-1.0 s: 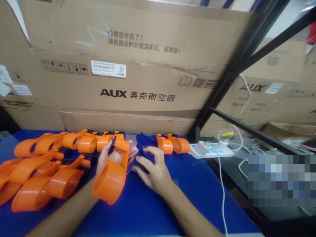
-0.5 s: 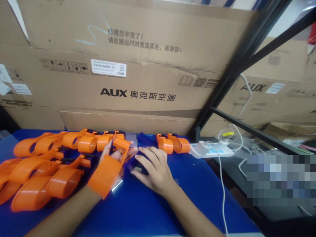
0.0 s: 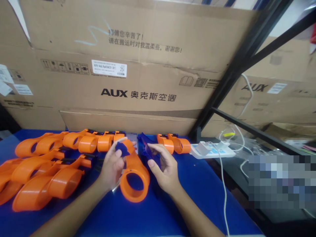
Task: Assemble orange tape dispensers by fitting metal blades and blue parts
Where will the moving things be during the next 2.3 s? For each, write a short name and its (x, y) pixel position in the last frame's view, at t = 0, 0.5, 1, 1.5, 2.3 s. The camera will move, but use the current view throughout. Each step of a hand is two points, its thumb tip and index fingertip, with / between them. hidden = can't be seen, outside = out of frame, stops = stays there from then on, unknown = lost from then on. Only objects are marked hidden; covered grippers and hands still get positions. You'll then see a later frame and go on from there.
orange tape dispenser: (133, 174) (142, 167) (144, 166) (142, 165) (133, 152)
blue plastic side cover: (148, 151) (147, 152) (149, 151) (145, 151) (139, 162)
left hand: (121, 148)/(127, 139) (128, 156)/(123, 140) (130, 159)/(124, 140) (130, 157)/(123, 139) (130, 154)/(121, 145)
right hand: (149, 159)/(149, 145) (146, 159)/(147, 147) (150, 158)/(149, 147) (146, 158)/(147, 145) (139, 169)/(140, 149)

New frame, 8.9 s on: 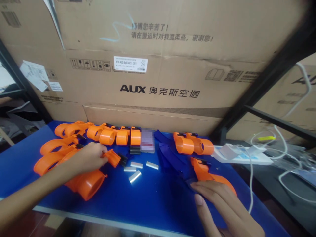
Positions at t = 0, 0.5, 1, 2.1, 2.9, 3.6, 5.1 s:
orange tape dispenser: (93, 178) (135, 181) (141, 168) (140, 170) (138, 171) (142, 168) (129, 159)
serrated metal blade: hidden hidden hidden (158, 140) (157, 144) (153, 140) (136, 132)
right hand: (197, 201)/(191, 189) (148, 156)/(146, 144) (158, 139)/(151, 142) (162, 141)/(161, 143) (161, 143)/(160, 146) (162, 144)/(159, 141) (143, 162)/(140, 156)

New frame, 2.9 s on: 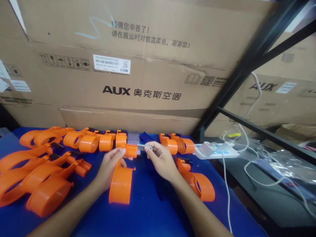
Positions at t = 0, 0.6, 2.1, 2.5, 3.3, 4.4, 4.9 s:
orange tape dispenser: (121, 179) (127, 175) (112, 167) (116, 169) (130, 184) (111, 176) (114, 178)
serrated metal blade: (141, 147) (137, 144) (120, 136) (122, 138) hidden hidden hidden
black roller: hidden hidden hidden hidden (133, 150) (119, 143) (122, 145)
left hand: (126, 148)/(129, 156) (124, 147)/(127, 153) (114, 139)/(113, 151) (118, 141)/(117, 154) (130, 154)/(131, 154) (114, 140)/(113, 155) (119, 144)/(117, 153)
right hand: (145, 146)/(144, 149) (146, 147)/(144, 144) (128, 167)/(125, 161) (134, 163)/(132, 161) (141, 154)/(137, 149) (130, 172)/(121, 165) (133, 167)/(129, 167)

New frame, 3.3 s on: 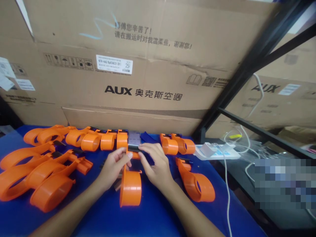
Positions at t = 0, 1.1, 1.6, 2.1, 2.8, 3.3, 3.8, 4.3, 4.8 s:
orange tape dispenser: (131, 182) (113, 174) (115, 176) (117, 177) (118, 178) (121, 179) (125, 181) (125, 184) (125, 185)
serrated metal blade: hidden hidden hidden (123, 141) (125, 143) (127, 144) (129, 145) (127, 147) (127, 147)
black roller: (134, 149) (120, 142) (123, 144) (125, 146) (127, 148) (129, 148) (131, 150) (127, 151) (127, 152)
small blue plastic guard: hidden hidden hidden hidden hidden (142, 146) (137, 154) (134, 156) (134, 157)
left hand: (132, 153)/(132, 153) (116, 139)/(114, 154) (120, 143)/(119, 152) (121, 143)/(119, 154) (123, 145)/(121, 155) (126, 146)/(126, 152) (128, 147)/(130, 151) (129, 153)/(128, 154) (130, 155)/(130, 155)
right hand: (142, 153)/(139, 148) (131, 171)/(122, 163) (134, 166)/(130, 166) (134, 166)/(136, 166) (136, 162)/(134, 164) (141, 150)/(144, 147) (138, 156)/(140, 157) (136, 159)/(137, 162) (136, 159)/(138, 163)

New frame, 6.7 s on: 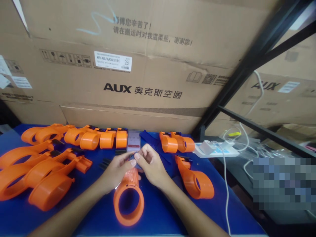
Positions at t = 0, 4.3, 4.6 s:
orange tape dispenser: (129, 196) hidden (133, 172)
small blue plastic guard: (132, 160) hidden (123, 149)
right hand: (135, 154)/(144, 155) (135, 162)/(135, 147) (136, 160)/(135, 147)

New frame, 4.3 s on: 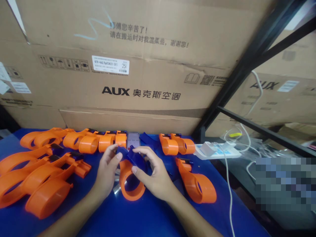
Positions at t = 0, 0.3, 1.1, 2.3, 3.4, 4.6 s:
orange tape dispenser: hidden (133, 176) (135, 175) (126, 155) (129, 164) (74, 194)
small blue plastic guard: hidden (122, 153) (122, 153) hidden hidden (100, 166)
blue plastic side cover: (139, 160) (140, 158) (140, 157) (134, 164) hidden hidden
right hand: (134, 166)/(134, 151) (135, 163)/(134, 150) (136, 162)/(135, 150) (132, 171)/(132, 151) (145, 156)/(137, 145) (107, 191)/(103, 176)

